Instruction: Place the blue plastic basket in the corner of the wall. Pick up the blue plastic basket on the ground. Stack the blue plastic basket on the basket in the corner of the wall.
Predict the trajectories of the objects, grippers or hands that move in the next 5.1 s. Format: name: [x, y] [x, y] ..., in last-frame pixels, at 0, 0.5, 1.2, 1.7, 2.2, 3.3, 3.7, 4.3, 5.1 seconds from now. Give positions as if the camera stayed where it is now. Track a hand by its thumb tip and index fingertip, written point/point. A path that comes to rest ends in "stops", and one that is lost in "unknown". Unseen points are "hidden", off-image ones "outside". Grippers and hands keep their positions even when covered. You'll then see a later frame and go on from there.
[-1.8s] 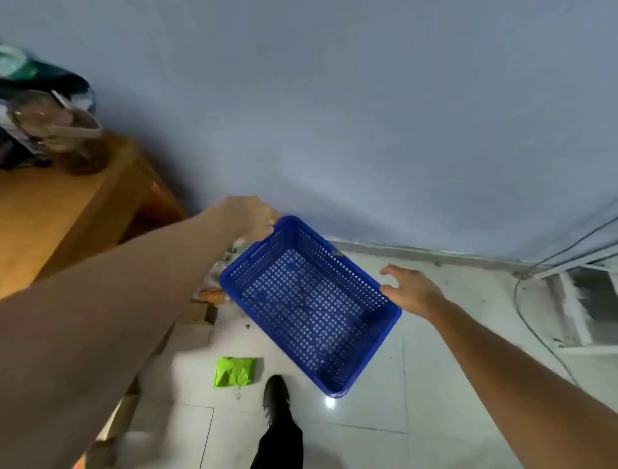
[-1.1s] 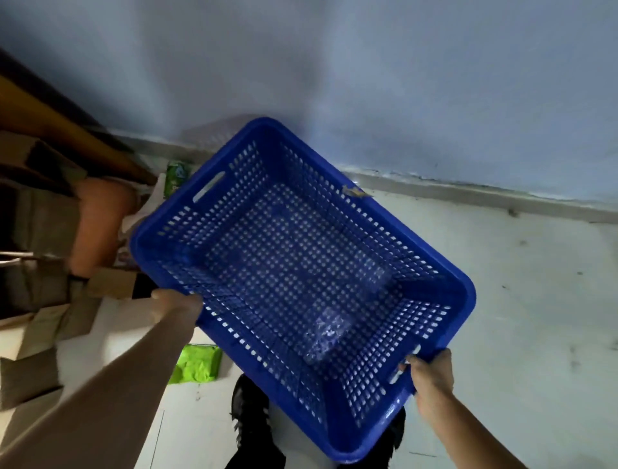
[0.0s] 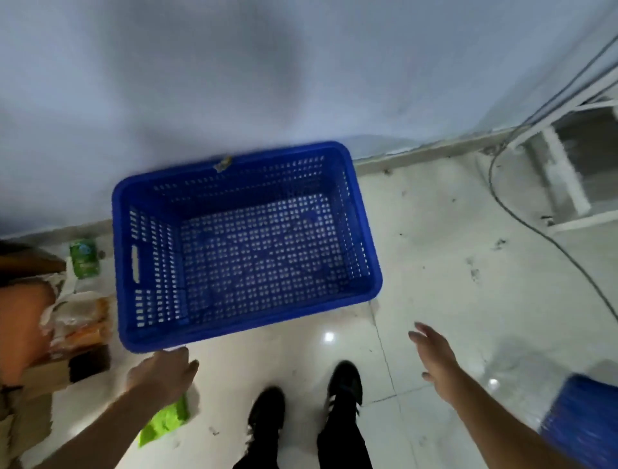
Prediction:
blue perforated plastic basket: hidden outside outside outside outside outside [491, 350] [251, 242] [228, 218]
left hand: [192, 356]/[178, 367] [393, 396]/[389, 398] outside outside outside [580, 368]/[565, 405] [159, 395]/[143, 465] outside outside
right hand: [412, 334]/[414, 325] outside outside outside outside outside outside [454, 153]/[448, 150] [397, 139]/[400, 148]

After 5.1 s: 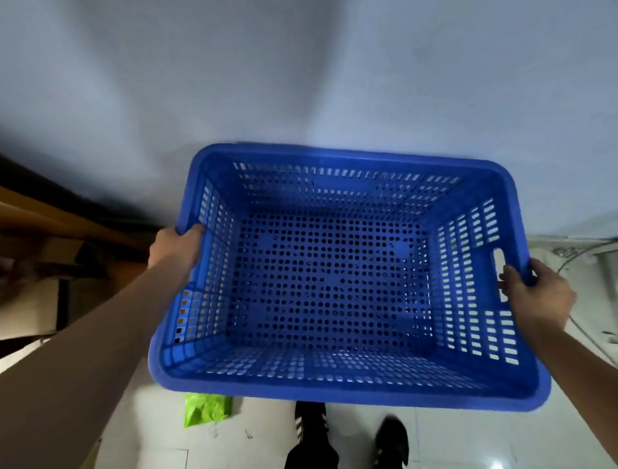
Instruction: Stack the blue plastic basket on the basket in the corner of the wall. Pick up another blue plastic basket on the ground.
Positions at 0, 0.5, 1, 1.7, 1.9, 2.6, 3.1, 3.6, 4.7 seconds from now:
blue perforated plastic basket: [346, 278] [340, 324] stops
left hand: [201, 224]/[196, 241] [295, 286]/[271, 264] outside outside outside outside outside unknown
right hand: [511, 270]/[509, 274] [573, 353]/[548, 338] outside outside outside outside unknown

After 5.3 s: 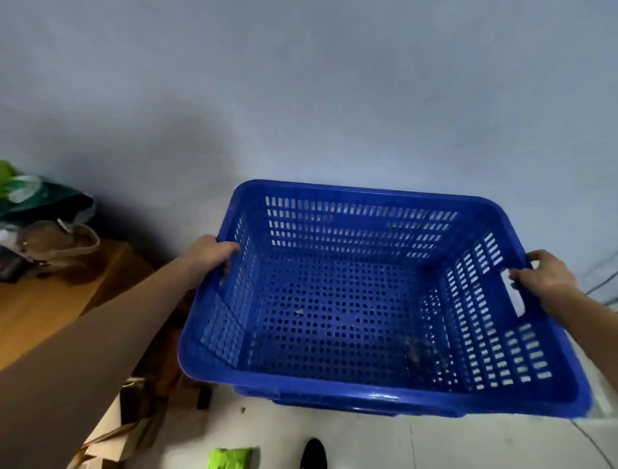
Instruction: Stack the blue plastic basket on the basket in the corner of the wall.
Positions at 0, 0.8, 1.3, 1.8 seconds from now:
blue perforated plastic basket: [372, 300] [376, 285] [373, 285] [378, 287]
left hand: [237, 251]/[231, 260] [245, 237]/[244, 241] [244, 233]/[241, 243] [245, 172]/[241, 175]
right hand: [512, 273]/[524, 263] [510, 267]/[522, 255] [509, 258]/[520, 251] [491, 228]/[487, 218]

